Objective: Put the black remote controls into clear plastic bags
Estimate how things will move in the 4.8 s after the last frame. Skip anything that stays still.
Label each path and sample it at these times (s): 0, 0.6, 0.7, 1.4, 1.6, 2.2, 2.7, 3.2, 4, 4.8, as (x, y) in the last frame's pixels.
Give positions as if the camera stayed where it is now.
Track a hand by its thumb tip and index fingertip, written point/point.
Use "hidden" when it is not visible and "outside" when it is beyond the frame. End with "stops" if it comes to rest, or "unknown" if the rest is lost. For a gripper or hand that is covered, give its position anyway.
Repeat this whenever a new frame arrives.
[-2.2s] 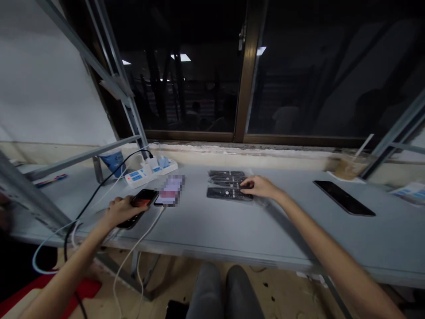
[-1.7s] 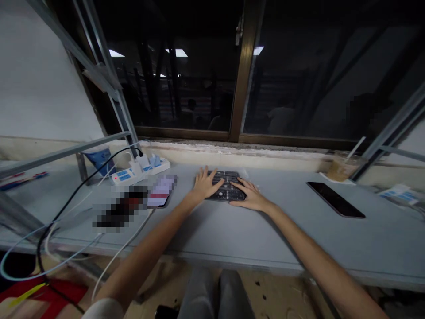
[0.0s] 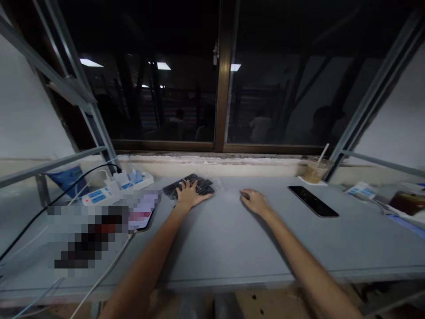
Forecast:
black remote control: (196, 192) (198, 201) (203, 203) (205, 199) (205, 198) (204, 196) (205, 195) (207, 190) (208, 188) (211, 198)
clear plastic bag: (200, 192) (202, 200) (206, 203) (209, 198) (208, 198) (205, 196) (206, 196) (203, 190) (196, 187) (199, 188)
left hand: (212, 195)/(197, 181) (215, 202)/(212, 193) (221, 204)/(217, 196) (223, 204)/(219, 190) (223, 204)/(219, 190) (220, 203)/(220, 190) (219, 202)/(219, 188) (212, 197)/(213, 184) (207, 194)/(207, 180) (210, 187)/(206, 177)
right hand: (243, 197)/(240, 193) (233, 199)/(229, 195) (231, 197)/(228, 196) (233, 191)/(228, 194) (231, 194)/(226, 192) (227, 195)/(225, 196) (228, 193)/(225, 194) (226, 192)/(224, 193) (230, 189)/(228, 188) (231, 192)/(230, 192)

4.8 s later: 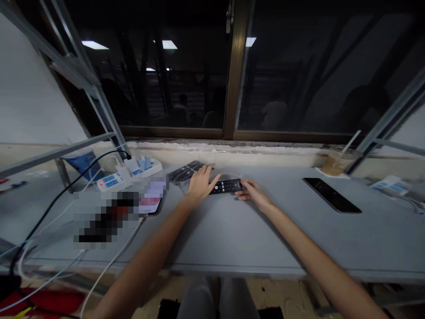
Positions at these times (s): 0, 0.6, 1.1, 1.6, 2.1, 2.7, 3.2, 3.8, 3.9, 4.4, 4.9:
black remote control: (198, 173) (198, 173) (198, 173) (197, 174) (198, 175) (197, 175) (213, 173) (222, 174) (222, 174) (227, 177) (224, 175)
clear plastic bag: (207, 176) (222, 177) (236, 175) (256, 173) (258, 175) (262, 178) (262, 178) hidden hidden hidden hidden
clear plastic bag: (200, 173) (200, 173) (200, 173) (199, 173) (200, 174) (199, 174) (219, 171) (227, 173) (226, 173) (228, 176) (224, 175)
left hand: (219, 175)/(214, 165) (221, 178)/(221, 168) (223, 182)/(217, 180) (203, 175)/(198, 172) (199, 180)/(195, 175) (200, 177)/(199, 172) (210, 174)/(214, 167) (217, 177)/(222, 169) (218, 178)/(223, 169) (221, 182)/(228, 173) (217, 183)/(222, 167)
right hand: (240, 182)/(239, 181) (246, 175)/(243, 179) (248, 173)/(249, 173) (272, 172)/(278, 174) unknown

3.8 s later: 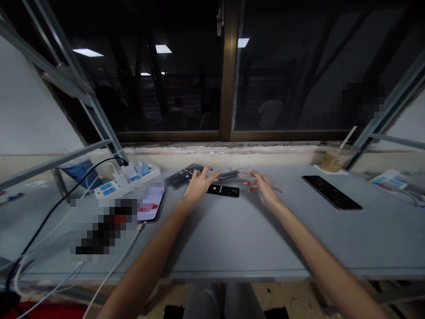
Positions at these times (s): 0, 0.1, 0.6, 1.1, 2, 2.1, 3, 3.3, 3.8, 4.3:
black remote control: (220, 176) (220, 177) (225, 180) (222, 178) (235, 177) (232, 178) (221, 185) stops
clear plastic bag: (224, 175) (224, 176) (226, 179) (222, 178) (213, 176) (216, 173) (229, 178) (234, 175) (257, 152) (253, 174)
left hand: (216, 180)/(220, 171) (216, 181)/(221, 172) (219, 185)/(226, 176) (215, 186)/(220, 170) (205, 178)/(204, 180) (206, 180)/(205, 182) (217, 180)/(220, 175) (211, 178)/(214, 176) (225, 188)/(218, 167) (225, 190)/(218, 171)
right hand: (252, 172)/(246, 173) (251, 173)/(244, 175) (247, 176)/(240, 180) (245, 179)/(240, 181) (256, 172)/(255, 169) (251, 174)/(250, 170) (244, 177)/(242, 175) (252, 173)/(256, 163) (260, 161)/(251, 155) (255, 181)/(248, 174)

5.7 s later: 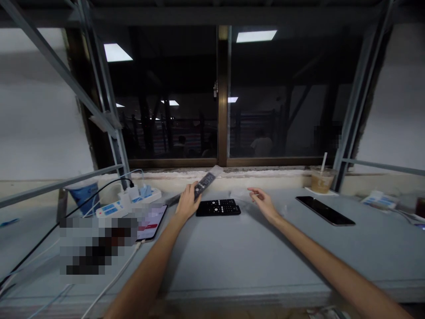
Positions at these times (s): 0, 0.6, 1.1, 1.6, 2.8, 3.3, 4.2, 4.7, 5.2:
black remote control: (200, 187) (219, 198) (222, 201) (226, 202) (229, 196) (248, 194) (226, 208) stops
clear plastic bag: (205, 183) (224, 196) (224, 200) (226, 202) (223, 195) (219, 196) (228, 198) (238, 203) (235, 199)
left hand: (199, 195)/(198, 183) (218, 205)/(217, 193) (219, 208)/(220, 195) (224, 211)/(227, 193) (216, 204)/(222, 187) (216, 202)/(216, 200) (217, 205)/(224, 197) (224, 204)/(229, 198) (227, 205)/(226, 190)
right hand: (251, 193)/(247, 191) (251, 192)/(246, 194) (246, 201)/(244, 206) (245, 200)/(241, 202) (249, 193)/(246, 193) (265, 188)/(261, 189) (242, 204)/(238, 202) (248, 194)/(251, 181) (245, 201)/(234, 198)

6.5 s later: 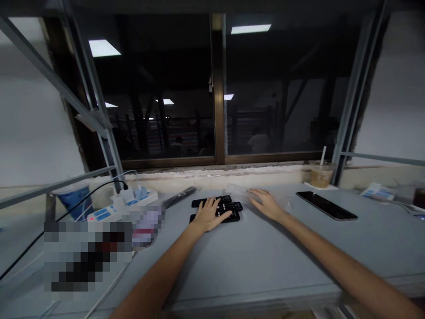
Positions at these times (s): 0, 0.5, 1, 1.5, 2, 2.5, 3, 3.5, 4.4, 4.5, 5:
left hand: (230, 211)/(220, 200) (225, 207)/(210, 201) (222, 204)/(212, 196) (220, 207)/(207, 197) (218, 203)/(210, 196) (202, 202)/(206, 200) (195, 200)/(198, 196) (201, 201)/(196, 195) (201, 204)/(199, 198) (202, 204)/(198, 198) (188, 199)/(182, 194)
right hand: (250, 199)/(246, 193) (241, 207)/(235, 211) (238, 224)/(231, 208) (242, 219)/(236, 204) (240, 219)/(235, 207) (243, 220)/(237, 206) (243, 219)/(236, 207) (245, 219)/(242, 206) (246, 218)/(240, 208) (246, 219)/(239, 206) (240, 219)/(233, 204)

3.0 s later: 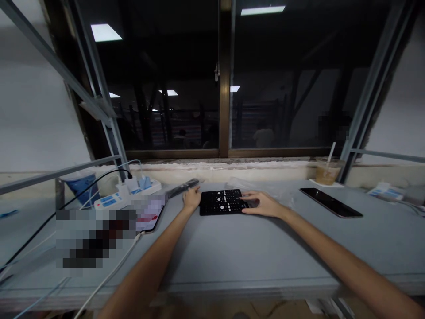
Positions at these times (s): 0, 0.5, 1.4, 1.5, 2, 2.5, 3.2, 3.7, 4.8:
black remote control: (181, 188) (181, 188) (181, 188) (181, 188) (181, 189) (187, 193) (221, 190) (227, 194) (253, 185)
clear plastic bag: (183, 187) (183, 187) (183, 187) (183, 187) (183, 188) (189, 190) (227, 188) (230, 192) (210, 184)
left hand: (197, 191)/(200, 187) (203, 193)/(198, 186) (203, 195)/(201, 189) (204, 195)/(200, 190) (190, 191)/(184, 185) (191, 192)/(184, 191) (221, 196)/(216, 188) (223, 201)/(221, 190) (197, 182)/(196, 179)
right hand: (244, 212)/(237, 200) (246, 212)/(243, 198) (247, 211)/(242, 201) (247, 211)/(241, 198) (242, 211)/(235, 196) (242, 208)/(235, 197) (261, 180)/(258, 176) (252, 189)/(248, 194) (271, 179)/(263, 179)

